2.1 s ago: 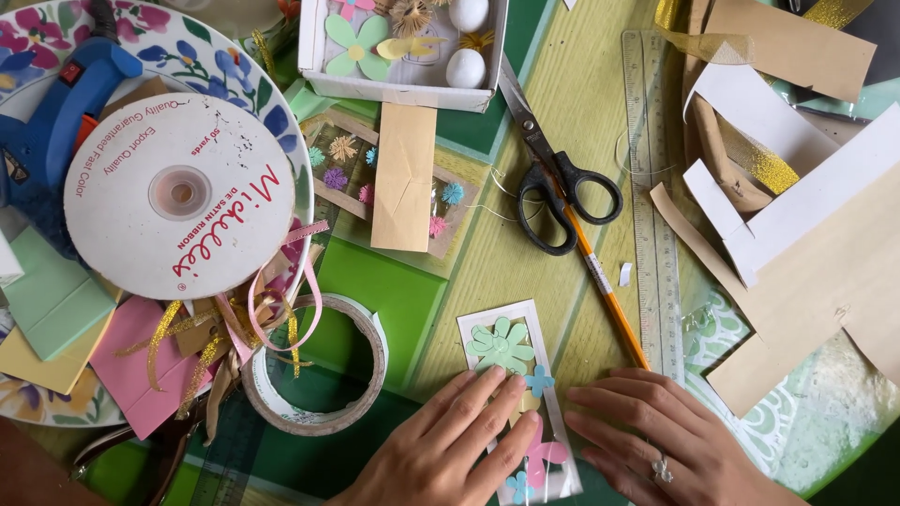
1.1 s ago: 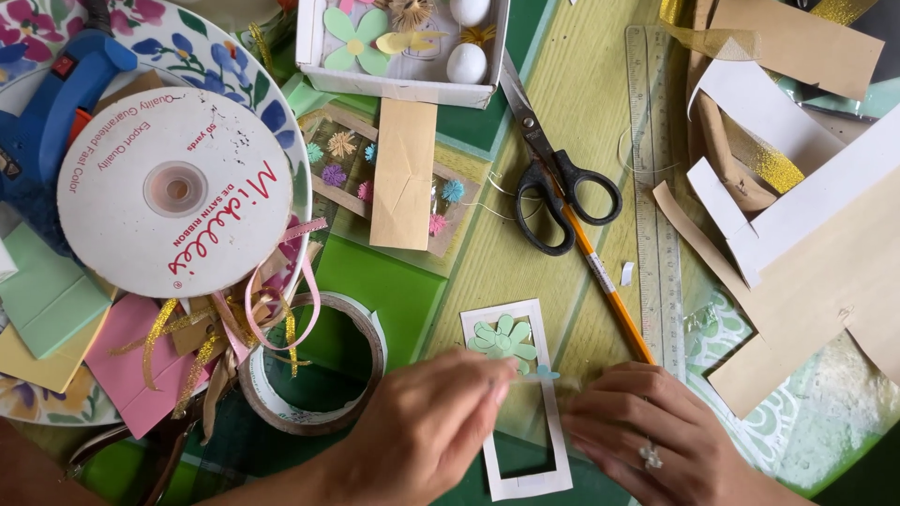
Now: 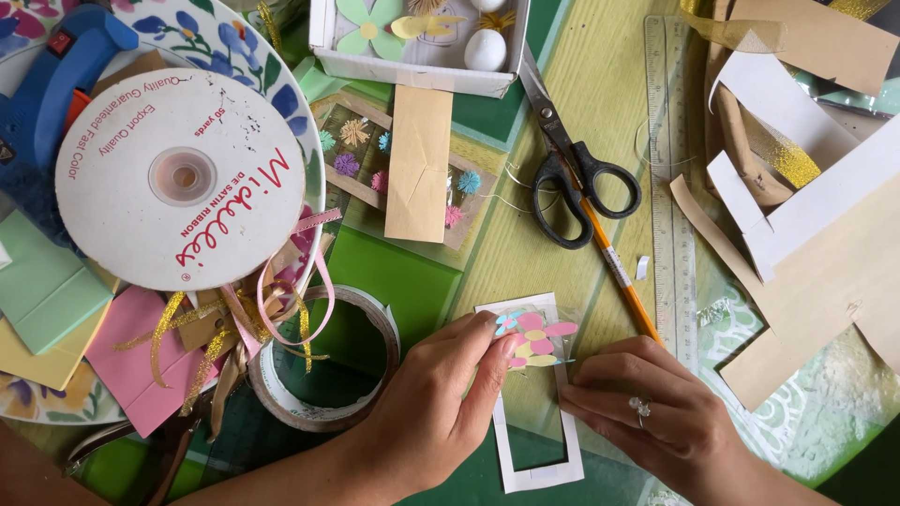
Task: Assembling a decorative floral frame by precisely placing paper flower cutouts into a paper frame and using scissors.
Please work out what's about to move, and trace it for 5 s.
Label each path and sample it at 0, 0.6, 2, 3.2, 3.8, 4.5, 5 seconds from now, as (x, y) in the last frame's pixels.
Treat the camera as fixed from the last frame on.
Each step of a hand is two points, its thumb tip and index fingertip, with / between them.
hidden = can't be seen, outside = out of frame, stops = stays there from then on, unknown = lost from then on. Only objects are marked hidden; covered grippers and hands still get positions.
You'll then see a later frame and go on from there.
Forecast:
small white tape backing scrap: hidden hidden hidden (698, 384) (657, 350) (616, 315) (616, 315)
left hand: (510, 345)/(500, 370) (510, 349)/(494, 378) (509, 350)/(503, 373) (506, 357)/(505, 380) (507, 357)/(528, 356) (510, 363)/(530, 358) (500, 359)/(520, 308)
right hand: (579, 418)/(562, 394) (566, 403)/(574, 402) (566, 404)/(571, 399) (628, 365)/(619, 346) (579, 374)/(579, 359) (559, 447)/(554, 425) (515, 435)/(499, 404)

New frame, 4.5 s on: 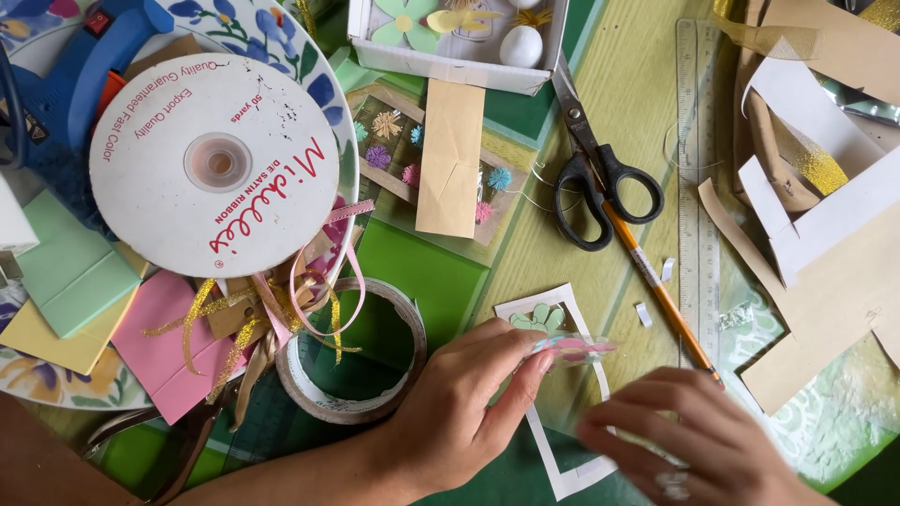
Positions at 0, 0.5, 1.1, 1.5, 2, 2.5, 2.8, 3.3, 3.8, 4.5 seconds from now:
clear sheet with pastel paper flowers: (561, 344) (553, 338) (552, 332) (544, 326) (545, 323) stops
left hand: (544, 360)/(562, 356) (532, 356)/(555, 305) (549, 442)/(561, 348) (548, 449)/(552, 342) (548, 442)/(552, 341) stops
right hand: (586, 445)/(582, 423) (542, 432)/(525, 401) (539, 438)/(532, 409) (539, 441)/(532, 411) (533, 445)/(528, 412) (539, 449)/(526, 416) (533, 442)/(528, 408) (535, 444)/(531, 413) (533, 434)/(529, 401) (531, 439)/(525, 405)

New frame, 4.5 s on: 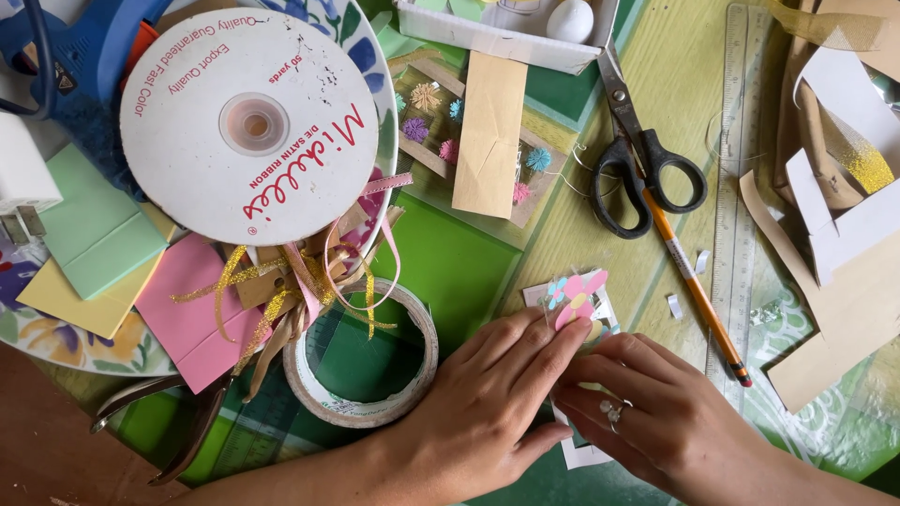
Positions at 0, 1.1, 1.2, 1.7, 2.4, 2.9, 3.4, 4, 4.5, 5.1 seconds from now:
white rectangular paper frame: (578, 372) (577, 374) (578, 374) (577, 374) (577, 375) (580, 376) (584, 371) (601, 373) (589, 374) (593, 379)
clear sheet with pastel paper flowers: (578, 305) (577, 306) (578, 306) (576, 306) (579, 306) (580, 309) (581, 307) (598, 362) (590, 387) (589, 396)
left hand: (572, 425)/(584, 323) (576, 434)/(584, 322) (577, 434)/(583, 319) (577, 431)/(580, 315) (575, 434)/(583, 318) (580, 427)/(582, 318) (576, 434)/(586, 318) (569, 418)/(645, 410) (577, 433)/(581, 312) (570, 433)/(583, 307)
right hand: (561, 425)/(555, 391) (577, 400)/(566, 380) (574, 401)/(556, 381) (559, 399)/(562, 380) (571, 405)/(570, 379) (557, 399)/(588, 406) (658, 431)/(659, 436) (636, 400)/(642, 320) (606, 371)/(598, 340) (610, 387)/(597, 359)

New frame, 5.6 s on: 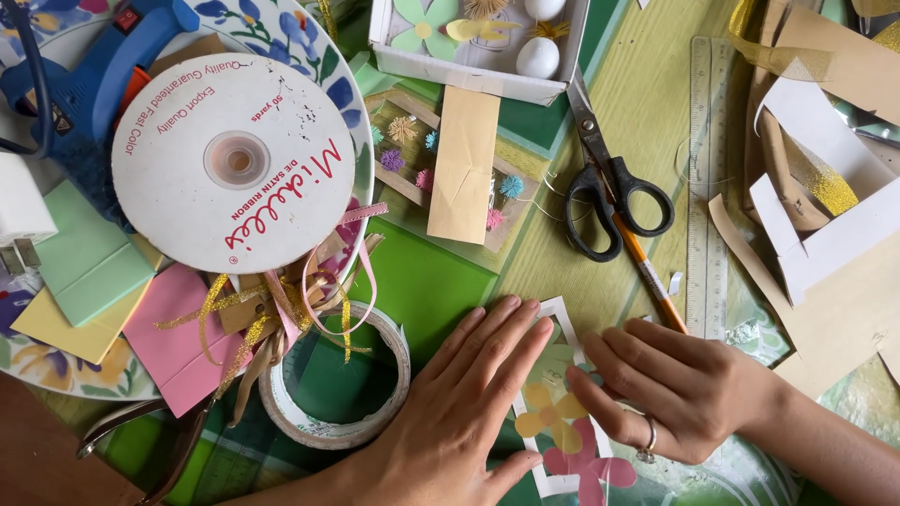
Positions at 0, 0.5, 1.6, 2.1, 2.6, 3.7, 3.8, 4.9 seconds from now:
left hand: (545, 453)/(550, 328) (543, 459)/(553, 330) (532, 447)/(566, 343) (525, 446)/(563, 345) (526, 455)/(561, 343) (525, 458)/(560, 341) (524, 459)/(559, 342) (540, 403)/(562, 342)
right hand: (583, 394)/(579, 377) (570, 368)/(562, 343) (585, 448)/(572, 443) unknown

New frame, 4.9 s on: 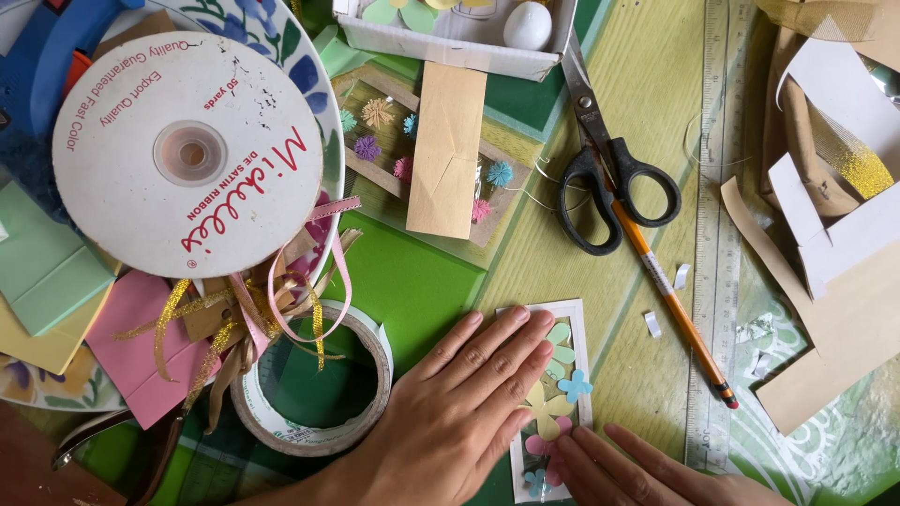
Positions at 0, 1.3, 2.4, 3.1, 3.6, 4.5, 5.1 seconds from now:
white rectangular paper frame: (546, 401) (546, 401) (546, 401) (549, 383) (544, 367) stops
clear sheet with pastel paper flowers: (546, 409) (546, 409) (546, 409) (548, 388) (543, 378) stops
left hand: (531, 411)/(555, 345) (560, 462)/(593, 409) (530, 491)/(541, 437) (547, 478)/(556, 462) (568, 464)/(563, 446) (566, 459)/(568, 436) (559, 461)/(565, 441)
right hand: outside/(556, 460) (607, 499)/(565, 465) outside/(578, 468) (602, 469)/(603, 424) (579, 470)/(582, 452) (579, 470)/(580, 442) (572, 446)/(586, 450)

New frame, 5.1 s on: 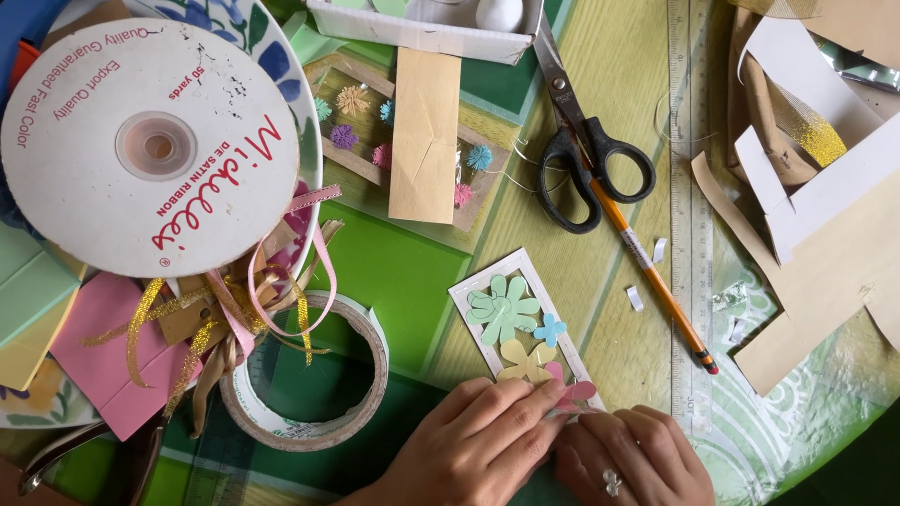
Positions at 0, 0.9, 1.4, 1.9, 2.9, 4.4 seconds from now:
white rectangular paper frame: (527, 350) (535, 362) (515, 361) stops
left hand: (551, 435)/(556, 416) (550, 453)/(542, 451) (519, 457)/(501, 452) (521, 423)/(530, 347) (540, 443)/(531, 344) (537, 462)/(534, 349)
right hand: (562, 422)/(576, 425) (626, 441)/(652, 393) (590, 459)/(566, 430) (567, 452)/(556, 441) (584, 461)/(562, 436) (600, 456)/(592, 451)

